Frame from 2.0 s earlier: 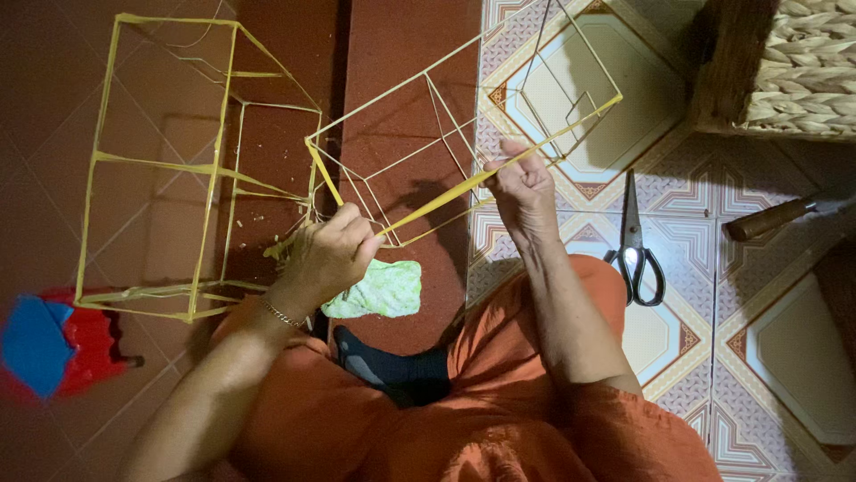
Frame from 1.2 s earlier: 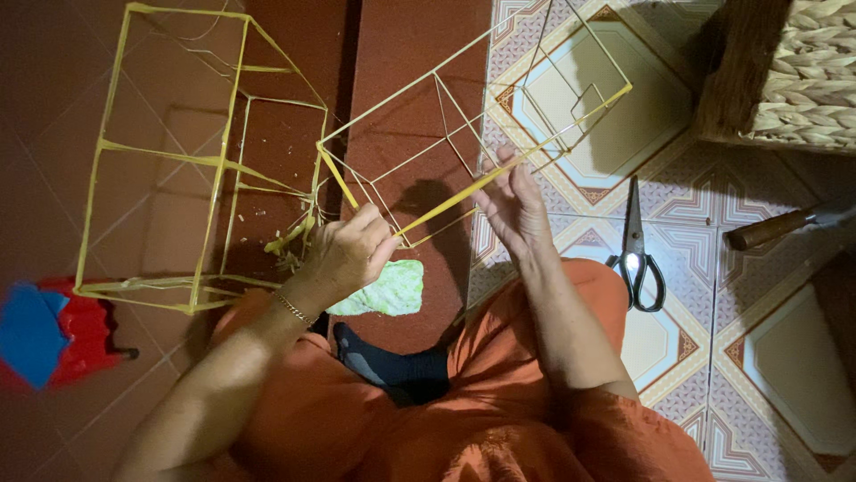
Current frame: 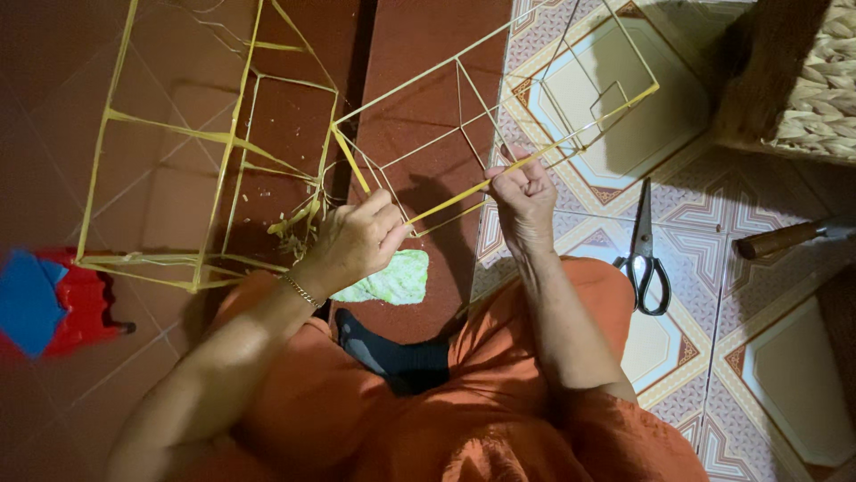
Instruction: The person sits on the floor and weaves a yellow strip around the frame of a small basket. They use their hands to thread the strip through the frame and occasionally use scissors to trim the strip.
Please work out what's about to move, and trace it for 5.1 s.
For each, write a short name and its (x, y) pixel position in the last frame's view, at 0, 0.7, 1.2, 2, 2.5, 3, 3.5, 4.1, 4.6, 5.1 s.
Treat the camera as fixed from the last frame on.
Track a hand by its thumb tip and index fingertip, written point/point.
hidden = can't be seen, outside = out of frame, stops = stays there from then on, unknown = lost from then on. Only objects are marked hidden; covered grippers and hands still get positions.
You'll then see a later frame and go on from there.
small house-shaped stick frame: (492, 112) (494, 111) (496, 110) (493, 104) (497, 100) (505, 94) (512, 91) (516, 93) (524, 101) (527, 87)
black-handled scissors: (643, 256) (643, 256) (643, 256) (643, 256) (643, 256) (643, 256) (643, 256) (643, 256) (664, 240) (675, 241)
left hand: (410, 228)/(390, 227) (411, 227)/(391, 233) (407, 225)/(394, 229) (412, 230)/(400, 234) (425, 237)/(409, 240) (418, 212)/(403, 222) (410, 216)/(404, 220) (419, 205)/(417, 206) (425, 196)/(425, 200) (426, 195)/(411, 170)
right hand: (501, 176)/(511, 148) (446, 214)/(448, 199) (440, 213)/(445, 207) (490, 175)/(461, 177) (514, 154)/(482, 140) (541, 125)/(494, 115) (560, 125)/(505, 119) (566, 129)/(521, 130) (668, 268)/(683, 267) (664, 260)/(687, 253)

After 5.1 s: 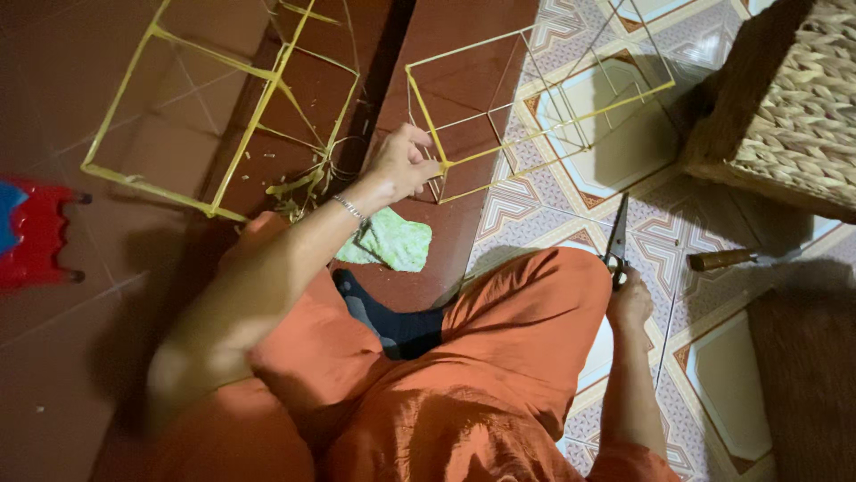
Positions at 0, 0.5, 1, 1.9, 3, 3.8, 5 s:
small house-shaped stick frame: (535, 91) (531, 99) (529, 90) (527, 89) (529, 100) (503, 113) (492, 117)
black-handled scissors: (617, 252) (638, 253) (498, 250) (466, 224) (635, 316) (620, 325) (620, 325)
left hand: (436, 167)/(424, 146) (437, 170)/(417, 176) (434, 167)/(428, 169) (431, 171)/(423, 172) (428, 191)/(422, 190) (448, 201)/(437, 197) (427, 196)/(420, 196)
right hand: (605, 272)/(622, 268) (627, 260)/(643, 255) (537, 265)/(510, 276) (481, 232)/(468, 240) (621, 327)/(647, 325) (521, 241)/(530, 228) (494, 207)/(504, 204)

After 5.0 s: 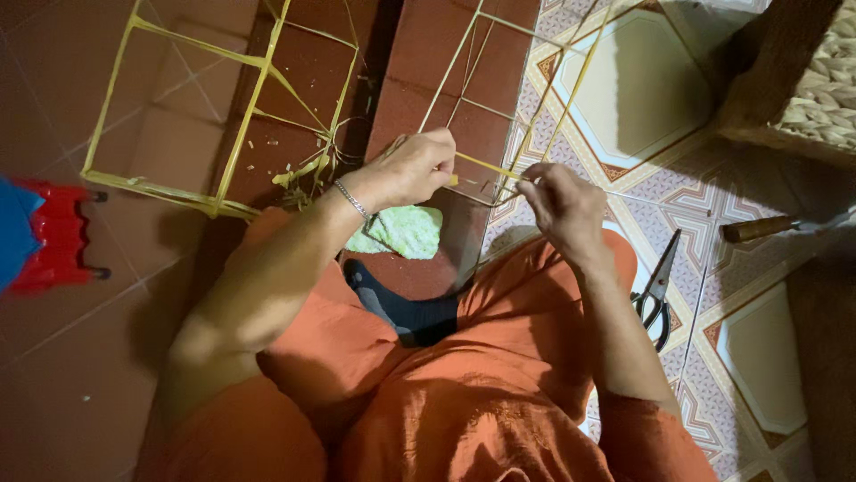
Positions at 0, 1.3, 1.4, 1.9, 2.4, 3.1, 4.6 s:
small house-shaped stick frame: (515, 80) (600, 51) (590, 46) (613, 27) (613, 27) (620, 23) (606, 29)
roll of yellow tape: (435, 178) (413, 165) (434, 180) (540, 171) (570, 193) (600, 160) (593, 157)
left hand: (446, 174)/(439, 175) (399, 125)/(404, 117) (429, 138)/(438, 133) (555, 175)/(563, 162) (586, 203)/(607, 182) (591, 175)/(607, 161) (583, 174)/(596, 156)
right hand: (519, 183)/(531, 179) (701, 51)/(664, 64) (705, 49)/(658, 59) (689, 127)/(686, 115) (611, 191)/(622, 192) (698, 112)/(697, 122) (668, 116)/(711, 101)

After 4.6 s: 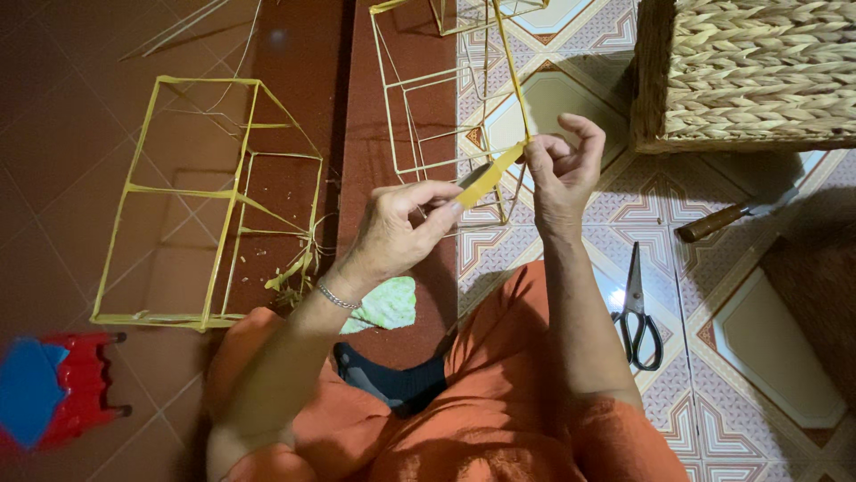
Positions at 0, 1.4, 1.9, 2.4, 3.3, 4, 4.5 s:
small house-shaped stick frame: (451, 100) (457, 99) (455, 102) (449, 101) (427, 105) (419, 108) (418, 110)
roll of yellow tape: (461, 191) (361, 178) (343, 180) hidden hidden hidden hidden
left hand: (458, 206)/(464, 190) (390, 166)/(406, 158) (402, 165)/(401, 169) (438, 188)/(429, 180) (452, 179)/(444, 186) stops
right hand: (533, 146)/(561, 127) (530, 148)/(519, 145) (514, 145)/(519, 141) (537, 116)/(546, 107) (533, 113)/(517, 115) (506, 131)/(496, 135) (468, 169)/(462, 171)

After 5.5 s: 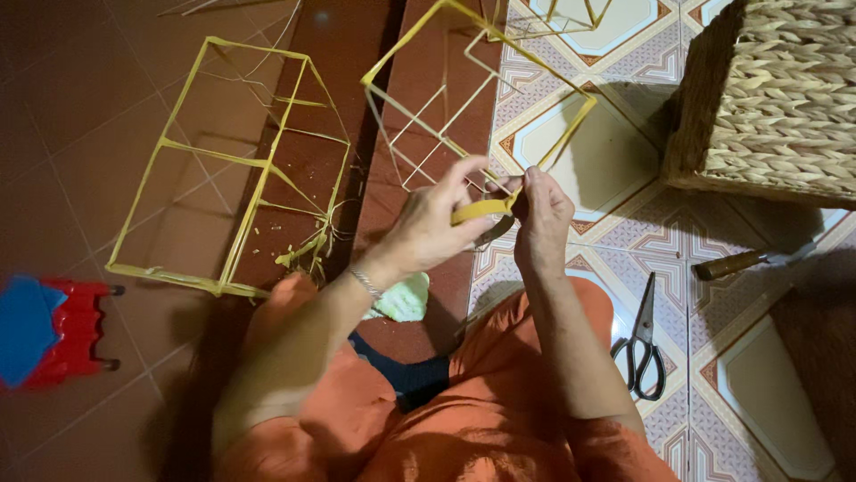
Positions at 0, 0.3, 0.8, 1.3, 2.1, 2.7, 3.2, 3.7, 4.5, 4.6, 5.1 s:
small house-shaped stick frame: (475, 107) (469, 118) (465, 119) (486, 136) (516, 144) (522, 145) (525, 141) (526, 141) (525, 138) (520, 137) (510, 126)
roll of yellow tape: (484, 214) (492, 233) (477, 226) (494, 206) (460, 201) (383, 192) (355, 158) (376, 162) (363, 195) (367, 199) hidden
left hand: (484, 222)/(482, 170) (490, 269)/(489, 262) (497, 263)/(493, 253) (489, 224)/(488, 206) (465, 193)/(453, 208) (373, 182)/(376, 187) (397, 162)/(360, 157) (401, 155)/(400, 138) (431, 184)/(434, 179) (438, 198)/(438, 196) (438, 190)/(439, 190)
right hand: (537, 174)/(514, 188) (545, 169)/(517, 190) (538, 177)/(518, 192) (557, 194)/(550, 195) (595, 202)/(586, 211) (607, 204)/(600, 211) (612, 201)/(604, 208) (613, 201)/(605, 209) (634, 166)/(625, 166) (635, 157)/(641, 149) (567, 154)/(572, 148)

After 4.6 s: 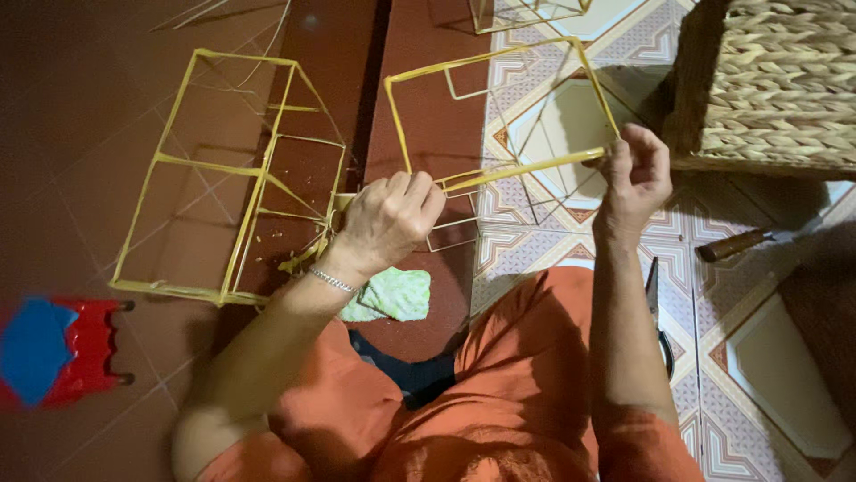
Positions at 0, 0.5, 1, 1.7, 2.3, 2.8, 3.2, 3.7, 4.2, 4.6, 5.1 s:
small house-shaped stick frame: (502, 131) (490, 121) (492, 122) (490, 121) (493, 121) (497, 119) (495, 116) (497, 116) (492, 116) stops
roll of yellow tape: (350, 204) hidden hidden hidden hidden hidden hidden hidden (380, 208) stops
left hand: (422, 198)/(421, 196) (421, 190)/(421, 190) (426, 189)/(422, 195) (448, 195)/(446, 195) (453, 198)/(447, 196) (450, 193)/(447, 197) (450, 195)/(451, 186) (457, 200)/(445, 205) (447, 203)/(449, 184) (436, 201)/(438, 193) (454, 200)/(445, 195)
right hand: (620, 144)/(626, 135) (550, 145)/(554, 139) (578, 129)/(572, 114) (609, 142)/(639, 118) (622, 100)/(600, 93) (531, 155)/(519, 155) (523, 154)/(507, 144) (528, 152)/(506, 157) (475, 177)/(475, 171) (501, 158)/(494, 152) (504, 151)/(501, 151)

